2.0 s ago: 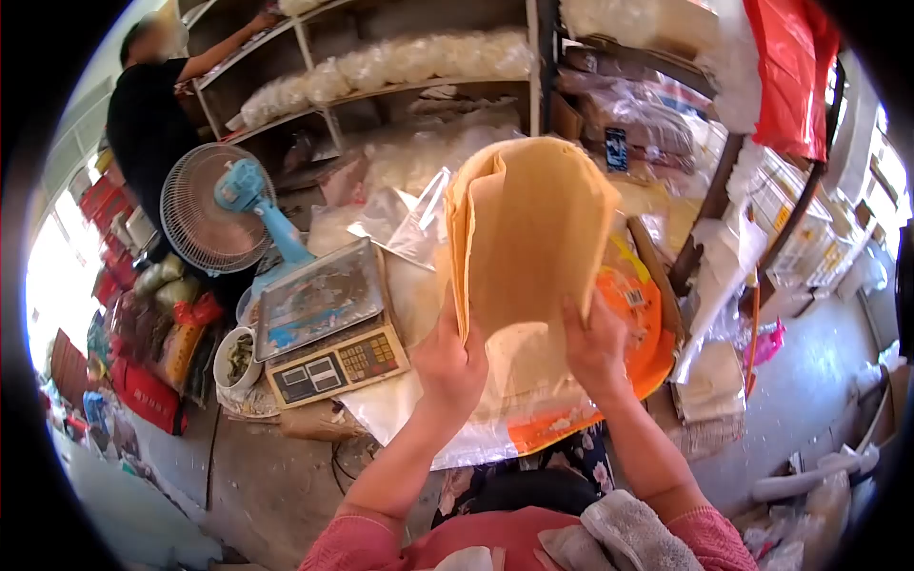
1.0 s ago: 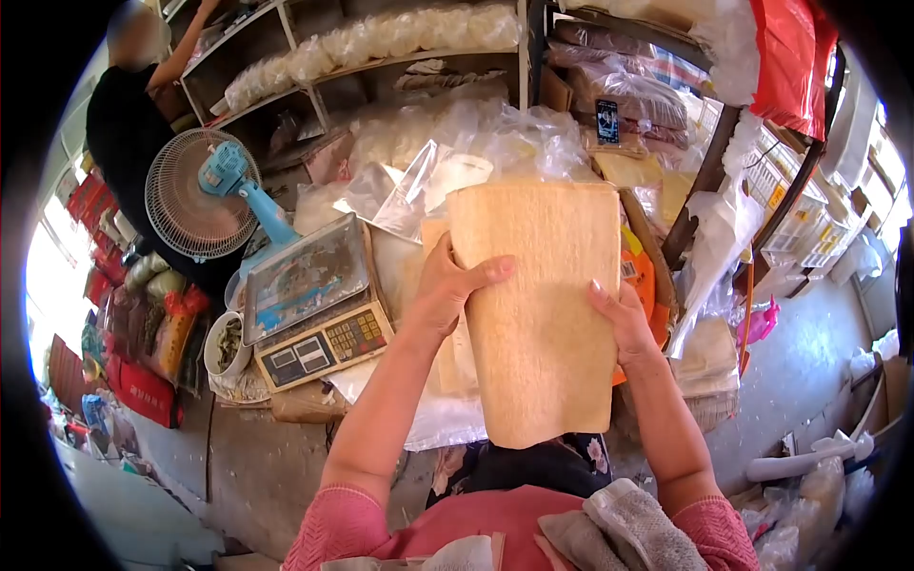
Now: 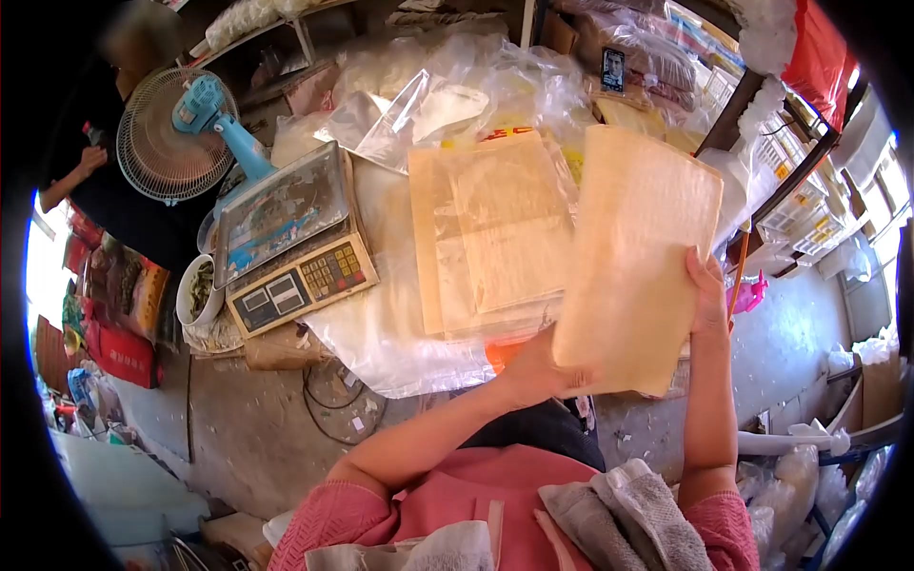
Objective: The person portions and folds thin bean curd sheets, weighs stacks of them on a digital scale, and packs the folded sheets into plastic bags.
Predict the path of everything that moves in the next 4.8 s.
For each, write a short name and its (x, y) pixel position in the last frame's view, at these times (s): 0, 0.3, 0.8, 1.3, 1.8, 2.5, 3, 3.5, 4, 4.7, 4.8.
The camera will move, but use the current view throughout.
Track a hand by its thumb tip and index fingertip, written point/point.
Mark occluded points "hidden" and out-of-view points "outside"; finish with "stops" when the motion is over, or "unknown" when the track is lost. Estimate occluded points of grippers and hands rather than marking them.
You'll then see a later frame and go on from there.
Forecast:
folded bean curd sheets: (636, 260) (639, 307) (595, 411) (573, 350) (560, 298) (556, 218) (559, 206) (540, 204) (537, 214) stops
clear plastic bag: (503, 228) (503, 228) (525, 240) (530, 231) (539, 240) (549, 218) (552, 208) (532, 208) (532, 218) stops
left hand: (598, 369)/(592, 313) (618, 341)/(600, 297) (496, 306)/(501, 299) (487, 305)/(485, 297) (543, 333)/(537, 320) (594, 287)/(601, 278) (594, 290)/(602, 277) (594, 290)/(604, 278) (593, 308)/(610, 287) (519, 333)/(522, 347) (514, 341)/(521, 356)
right hand: (690, 249)/(674, 237) (688, 280)/(676, 272) (605, 384)/(592, 364) (607, 286)/(589, 292) (644, 362)/(609, 344) (600, 287)/(600, 279) (594, 281)/(590, 276) (599, 257)/(589, 244) (598, 277)/(587, 271) (520, 297)/(515, 292) (516, 311)/(512, 306)

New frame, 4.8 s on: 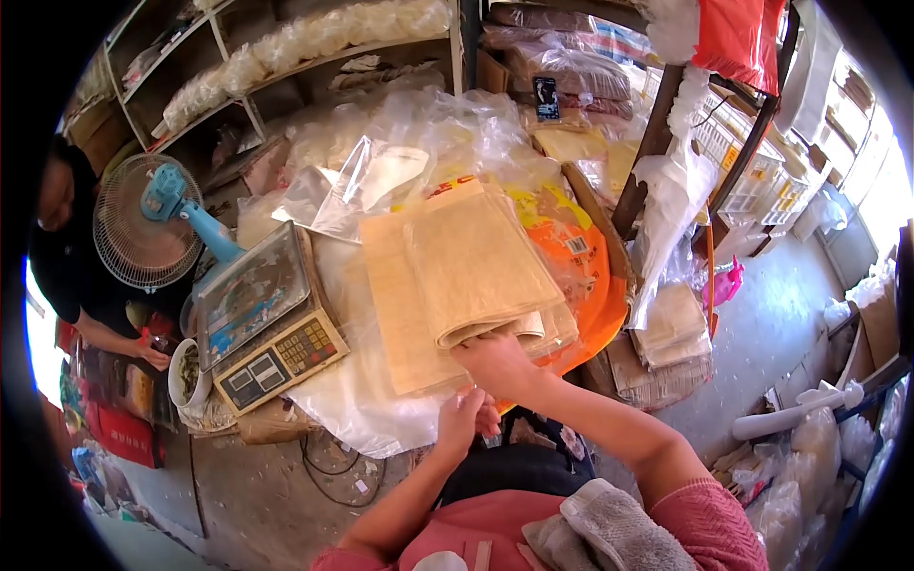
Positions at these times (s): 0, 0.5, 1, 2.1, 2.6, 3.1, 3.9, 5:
folded bean curd sheets: (478, 264) (455, 274) (455, 274) (455, 274) (455, 274) (455, 281) (460, 273) (698, 360)
clear plastic bag: (478, 271) (455, 281) (455, 281) (455, 281) (455, 281) (455, 283) (460, 273) (695, 356)
left hand: (478, 389)/(488, 402) (439, 382)/(441, 392) (425, 386)/(436, 392) (411, 381)/(419, 398) (422, 376)/(437, 354) (407, 349)/(411, 355) (401, 334)/(397, 322) (586, 392)/(598, 373)
right hand: (473, 361)/(469, 357) (474, 360)/(455, 338) (500, 336)/(490, 313) (663, 458)/(665, 450) (515, 364)/(500, 307) (545, 349)/(541, 342) (527, 274)/(532, 258) (716, 389)/(705, 380)

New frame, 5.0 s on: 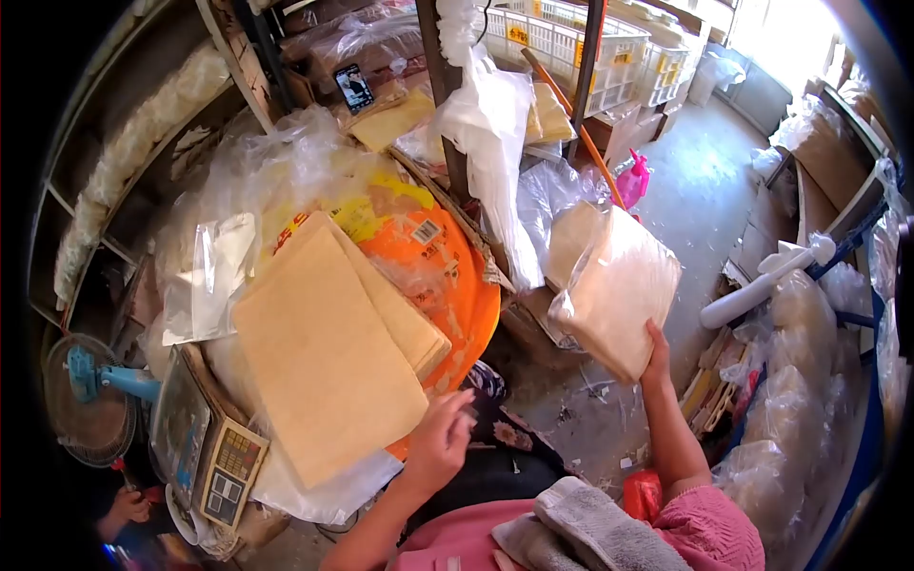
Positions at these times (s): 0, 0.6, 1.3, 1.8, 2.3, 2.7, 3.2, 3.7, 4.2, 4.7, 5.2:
folded bean curd sheets: (618, 293) (586, 237) stops
clear plastic bag: (614, 290) (586, 237) stops
stack of bean curd sheets: (328, 350) (328, 350) (328, 350) (328, 350) (312, 331) (312, 331) (287, 318) (254, 253) (256, 210) (254, 219) (239, 195)
left hand: (464, 418)/(467, 394) (384, 467)/(389, 454) (316, 454)/(311, 441) (312, 455)/(314, 440) (303, 453)/(302, 438) (312, 443)/(307, 427) (339, 436)/(321, 414) (341, 438)/(322, 414) (337, 435)/(322, 413) (312, 325)/(287, 303) (292, 320)/(276, 304)
right hand: (650, 321)/(635, 312) (572, 255)/(572, 240) (371, 413)/(342, 381) (354, 438)/(319, 407) (345, 424)/(329, 401) (336, 421)/(317, 401) (287, 376)/(272, 363) (208, 272)/(200, 243) (193, 211)/(186, 190) (195, 228)/(186, 204) (188, 249)/(189, 208)

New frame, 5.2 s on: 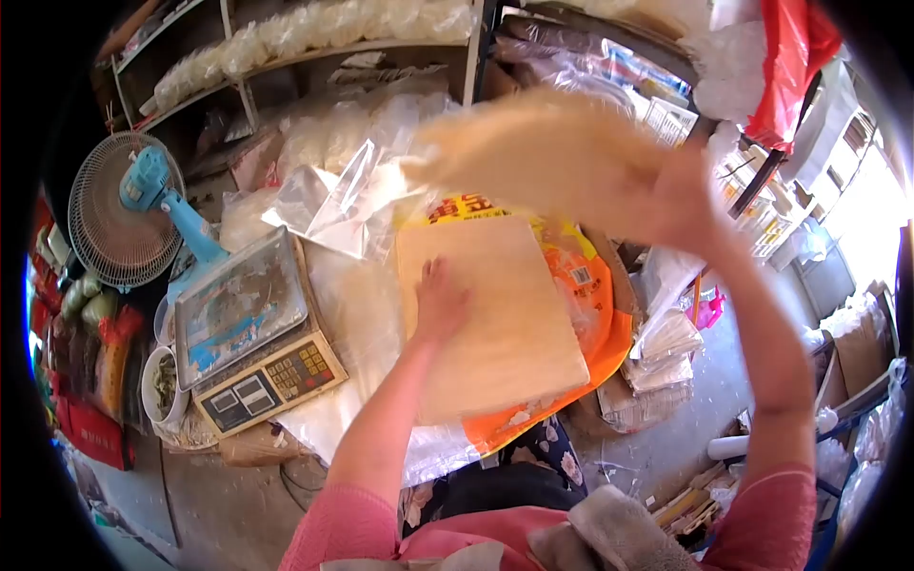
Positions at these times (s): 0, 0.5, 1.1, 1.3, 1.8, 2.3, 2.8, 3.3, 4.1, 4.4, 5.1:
stack of bean curd sheets: (550, 164) (522, 331) (261, 275) (244, 303) (259, 303) stops
single bean curd sheet: hidden hidden (479, 309) (479, 309) (479, 309) (479, 309) (479, 309) (479, 309) (486, 309) (487, 306) (509, 224)
left hand: (471, 283)/(448, 260) (459, 315)/(463, 313) (221, 333)/(208, 327) (205, 350)/(207, 352) (360, 417)/(363, 433) (413, 418)/(415, 408) (418, 410)/(420, 403) (419, 411)/(417, 401) (435, 403)/(415, 398) (456, 385)/(457, 363) (476, 357)/(466, 323)
right hand: (599, 192)/(609, 164) (552, 429)/(533, 405) (350, 288)/(319, 289) (313, 290)/(286, 290) (434, 394)/(419, 368) (465, 415)/(458, 389) (445, 415)/(438, 397) (451, 403)/(453, 398) (459, 373)/(472, 380) (464, 404)/(459, 368) (521, 206)/(523, 206)

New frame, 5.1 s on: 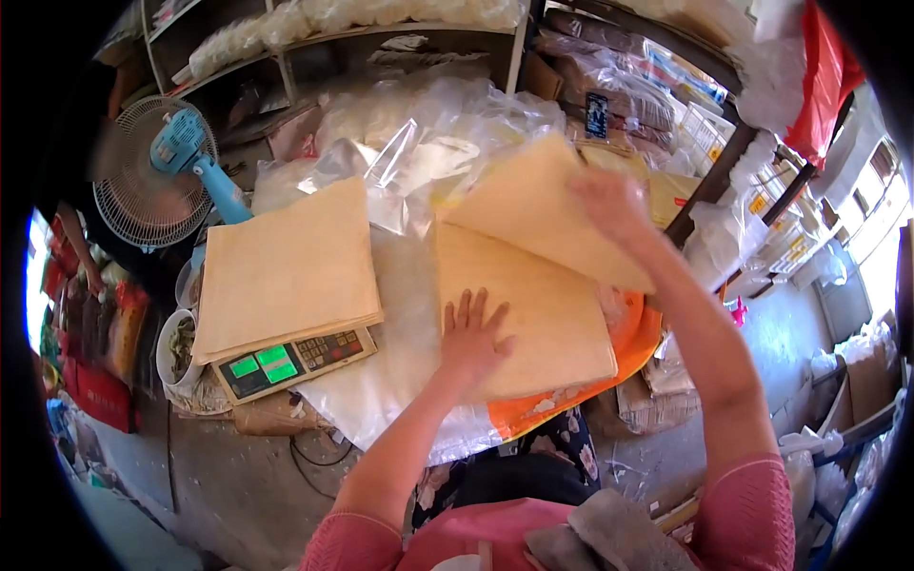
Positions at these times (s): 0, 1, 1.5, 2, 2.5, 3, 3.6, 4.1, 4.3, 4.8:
stack of bean curd sheets: (288, 271) (288, 271) (291, 276) (365, 290) (510, 295) (522, 290) stops
single bean curd sheet: (550, 211) (280, 272) (285, 269) hidden hidden hidden hidden hidden hidden hidden
left hand: (510, 339)/(503, 304) (497, 327)/(482, 303) (221, 336)/(202, 318) (260, 380)/(261, 373) (452, 350)/(449, 331) (457, 359)/(454, 340) (460, 374)/(457, 344) stops
right hand: (572, 190)/(573, 191) (357, 275)/(334, 259) (361, 257)/(367, 243) (459, 285)/(460, 277) (575, 321)/(591, 268) (477, 370)/(469, 343) (477, 362)/(469, 338) stops

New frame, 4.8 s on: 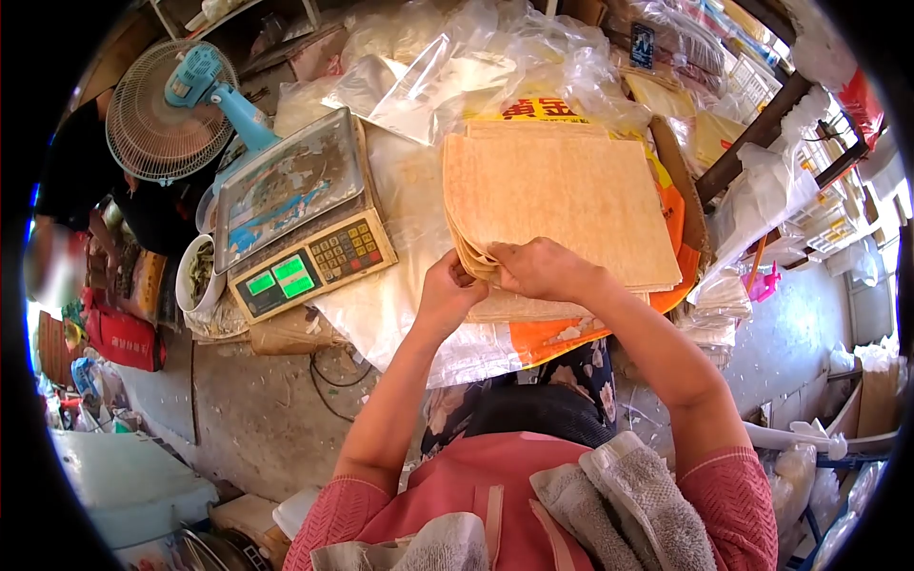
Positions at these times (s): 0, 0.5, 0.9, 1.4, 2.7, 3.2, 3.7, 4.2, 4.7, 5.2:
stack of bean curd sheets: (558, 210) (561, 209) (571, 203) (710, 75) (561, 204) (596, 172) (606, 157) (586, 199) (587, 223) (589, 223)
clear plastic bag: (423, 86) (423, 86) (423, 86) (423, 86) (423, 86) (423, 86) (423, 86) (423, 86) (432, 88) (415, 37)
left hand: (486, 285)/(485, 255) (476, 274)/(474, 253) (470, 271)/(468, 256) (455, 278)/(452, 261) (454, 253)/(453, 235) (517, 213)/(500, 187) (599, 261)/(597, 181) (575, 205)/(556, 183) (437, 136)/(424, 127) (377, 18)/(374, 23)
right hand: (502, 271)/(498, 251) (508, 263)/(515, 255) (529, 213)/(537, 218) (774, 0)/(769, 5) (678, 210)/(698, 183) (649, 214)/(653, 201) (605, 233)/(617, 193) (627, 189)/(621, 175) (618, 209)/(617, 202) (622, 210)/(624, 201)

